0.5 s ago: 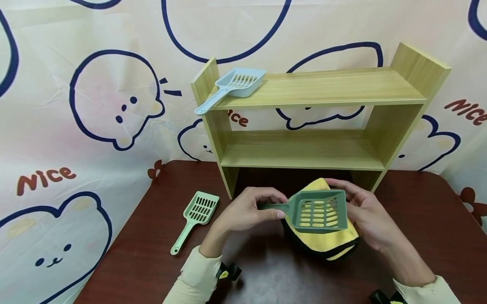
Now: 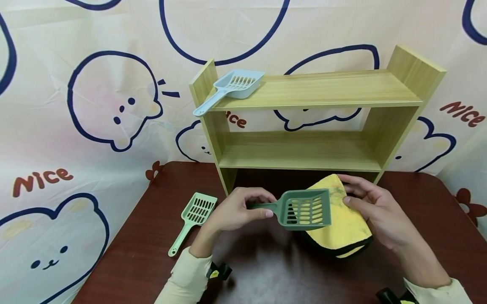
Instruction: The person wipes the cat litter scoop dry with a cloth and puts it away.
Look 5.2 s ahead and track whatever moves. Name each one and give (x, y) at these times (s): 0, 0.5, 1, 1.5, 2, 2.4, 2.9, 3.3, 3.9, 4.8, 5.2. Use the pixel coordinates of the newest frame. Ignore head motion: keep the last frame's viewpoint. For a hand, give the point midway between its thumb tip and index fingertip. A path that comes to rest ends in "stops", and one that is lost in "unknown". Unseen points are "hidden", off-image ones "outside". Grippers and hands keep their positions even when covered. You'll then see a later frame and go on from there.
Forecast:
dark green litter scoop: (298, 209) (307, 209) (303, 208) (288, 194) (280, 184) (285, 186) (294, 186) (291, 186) (286, 186) (290, 187) (285, 189)
yellow cloth with black trim: (338, 218) (333, 220) (336, 218) (337, 222) (337, 225) (327, 223) (319, 229) (319, 229) (328, 223) (320, 229) (325, 225)
left hand: (271, 210) (278, 211) (274, 209) (261, 198) (255, 191) (260, 193) (270, 195) (267, 195) (261, 193) (267, 195) (260, 196)
right hand: (334, 187) (329, 186) (331, 187) (338, 190) (337, 196) (329, 195) (316, 202) (320, 202) (331, 195) (320, 201) (328, 199)

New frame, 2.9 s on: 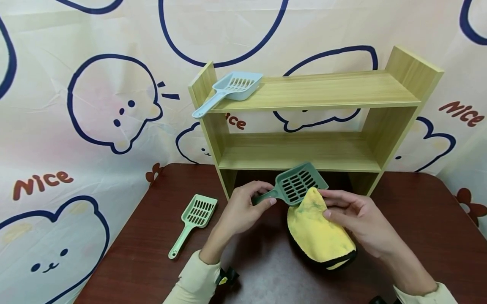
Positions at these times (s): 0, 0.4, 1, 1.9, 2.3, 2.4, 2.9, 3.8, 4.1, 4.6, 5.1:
dark green litter scoop: (294, 187) (291, 187) (286, 187) (290, 188) (285, 190) (285, 190) (293, 190) (278, 183) (272, 179) (267, 177) (265, 176)
yellow cloth with black trim: (319, 230) (319, 230) (328, 224) (320, 230) (325, 226) (325, 226) (318, 232) (334, 220) (338, 217) (341, 214) (346, 216)
left hand: (270, 196) (267, 196) (261, 195) (267, 196) (260, 197) (260, 197) (270, 199) (254, 192) (248, 190) (244, 188) (241, 188)
right hand: (316, 203) (319, 202) (331, 196) (320, 202) (328, 200) (327, 200) (317, 205) (337, 193) (342, 189) (347, 186) (353, 187)

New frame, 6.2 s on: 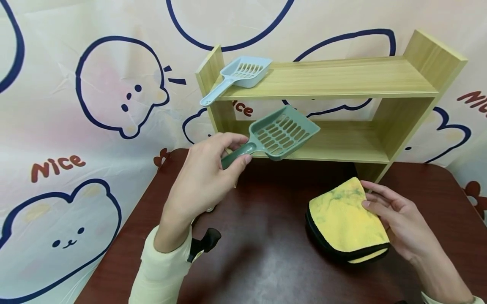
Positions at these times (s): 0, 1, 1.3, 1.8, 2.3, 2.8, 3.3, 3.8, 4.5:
dark green litter scoop: (274, 138) (294, 76) stops
left hand: (244, 151) (268, 87) (273, 82) (273, 81) (256, 94) (230, 133) (209, 173) (193, 197) (189, 216)

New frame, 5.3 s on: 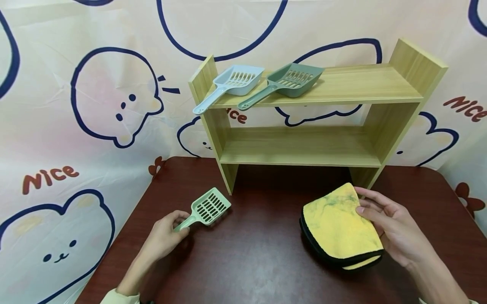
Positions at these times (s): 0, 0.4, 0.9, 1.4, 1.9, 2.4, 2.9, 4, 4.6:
light green litter scoop: (206, 209) (222, 205) (248, 203) (272, 195) (278, 190) (282, 195) (288, 203) stops
yellow cloth with black trim: (341, 226) (341, 227) (340, 226) (338, 224) (340, 219) (340, 232) (331, 227) (317, 228) (313, 233)
left hand: (184, 223) (201, 217) (226, 213) (249, 205) (258, 200) (263, 204) (271, 213) (277, 216) (277, 216)
right hand: (351, 199) (352, 199) (350, 198) (347, 196) (349, 193) (343, 196) (330, 196) (314, 199) (303, 205)

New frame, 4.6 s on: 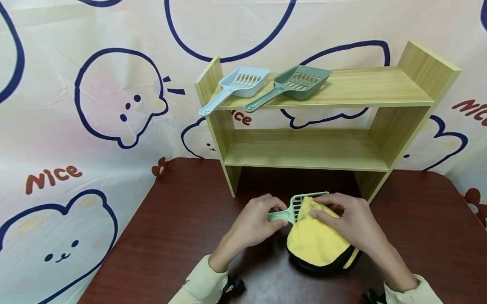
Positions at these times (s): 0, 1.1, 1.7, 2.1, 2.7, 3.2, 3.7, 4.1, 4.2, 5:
light green litter scoop: (295, 209) (293, 210) (292, 213) (293, 211) (294, 207) (294, 206) (290, 199) (288, 197) (287, 196) (296, 199)
yellow cloth with black trim: (318, 236) (324, 232) (317, 237) (319, 235) (333, 230) (337, 231) (344, 222) (348, 220) (349, 219) (337, 219)
left hand: (282, 219) (276, 218) (281, 221) (279, 218) (273, 215) (272, 213) (266, 207) (264, 205) (262, 205) (271, 208)
right hand: (308, 208) (317, 203) (304, 207) (310, 205) (327, 200) (332, 200) (342, 193) (348, 191) (350, 190) (339, 188)

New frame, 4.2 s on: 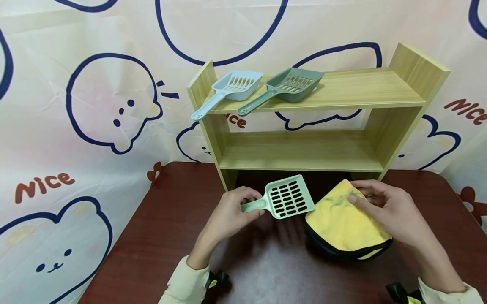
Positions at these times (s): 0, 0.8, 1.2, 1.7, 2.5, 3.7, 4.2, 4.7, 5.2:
light green litter scoop: (283, 198) (292, 202) (298, 205) (299, 205) (294, 205) (299, 202) (294, 205) (296, 205) (301, 206)
yellow cloth with black trim: (345, 220) (333, 221) (327, 226) (323, 228) (330, 223) (328, 223) (336, 219) (320, 228) (311, 234)
left hand: (258, 208) (267, 211) (272, 214) (272, 215) (269, 214) (273, 212) (267, 213) (270, 213) (273, 214)
right hand: (346, 191) (335, 189) (325, 197) (322, 199) (331, 195) (330, 193) (337, 189) (323, 194) (317, 197)

